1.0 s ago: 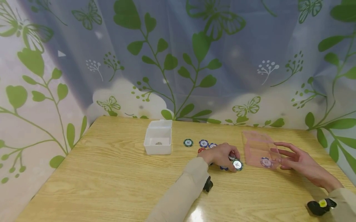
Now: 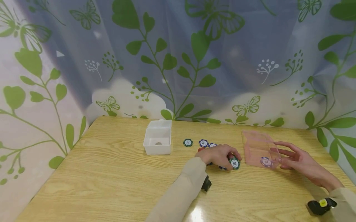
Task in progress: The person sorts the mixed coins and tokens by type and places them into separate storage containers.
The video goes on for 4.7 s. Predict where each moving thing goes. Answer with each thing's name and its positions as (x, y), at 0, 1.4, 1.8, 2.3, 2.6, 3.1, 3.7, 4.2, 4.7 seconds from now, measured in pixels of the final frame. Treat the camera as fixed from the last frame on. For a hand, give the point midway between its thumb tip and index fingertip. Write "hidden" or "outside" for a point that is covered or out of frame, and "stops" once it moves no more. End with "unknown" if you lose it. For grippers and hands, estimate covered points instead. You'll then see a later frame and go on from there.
green poker chip: (235, 163) (240, 150) (245, 146) (256, 147) (258, 149) (258, 149) (261, 155) stops
left hand: (233, 163) (239, 151) (244, 146) (253, 148) (256, 149) (256, 149) (253, 148) (239, 144) (233, 149)

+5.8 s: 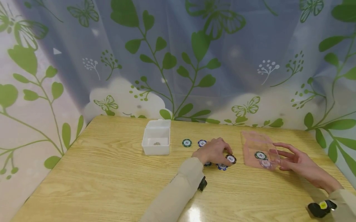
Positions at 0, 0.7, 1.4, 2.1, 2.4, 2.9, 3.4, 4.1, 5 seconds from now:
black poker chip: (231, 159) (231, 158) (230, 158) (232, 157) (232, 155) (237, 150) (242, 149) (250, 149) (255, 148)
left hand: (229, 158) (230, 158) (231, 158) (231, 158) (232, 155) (236, 150) (241, 149) (249, 149) (253, 148)

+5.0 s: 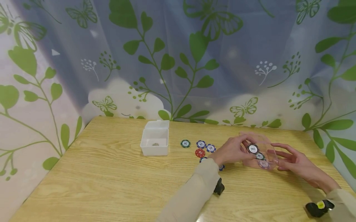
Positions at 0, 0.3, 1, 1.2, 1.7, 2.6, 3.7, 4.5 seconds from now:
black poker chip: (253, 149) (252, 152) (249, 158) stops
left hand: (251, 149) (250, 149) (250, 150) (248, 150) (244, 151) (230, 153) (218, 164) (217, 162)

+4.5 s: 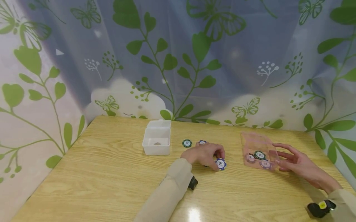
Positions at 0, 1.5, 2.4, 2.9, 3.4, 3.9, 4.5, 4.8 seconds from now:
blue poker chip: (221, 163) (221, 163) (225, 153) (228, 153) (236, 152) (244, 152) (252, 150) (254, 150)
left hand: (218, 162) (220, 163) (224, 153) (227, 153) (234, 151) (242, 152) (250, 150) (252, 150)

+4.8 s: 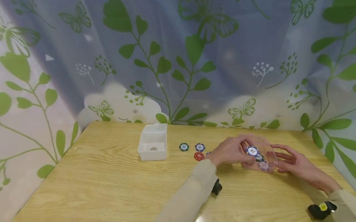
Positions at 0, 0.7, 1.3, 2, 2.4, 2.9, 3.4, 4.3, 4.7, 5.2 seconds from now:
blue poker chip: (252, 151) (254, 152) (256, 165) stops
left hand: (250, 152) (251, 153) (251, 153) (244, 149) (237, 147) (227, 147) (218, 147) (211, 153) stops

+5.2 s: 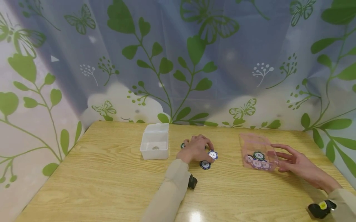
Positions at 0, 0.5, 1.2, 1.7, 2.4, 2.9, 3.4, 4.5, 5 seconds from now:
blue poker chip: (213, 155) (213, 154) (213, 153) (212, 153) (215, 150) (217, 148) (221, 148) (236, 146) (242, 146)
left hand: (211, 154) (212, 153) (213, 152) (212, 153) (215, 150) (217, 148) (220, 148) (235, 146) (241, 146)

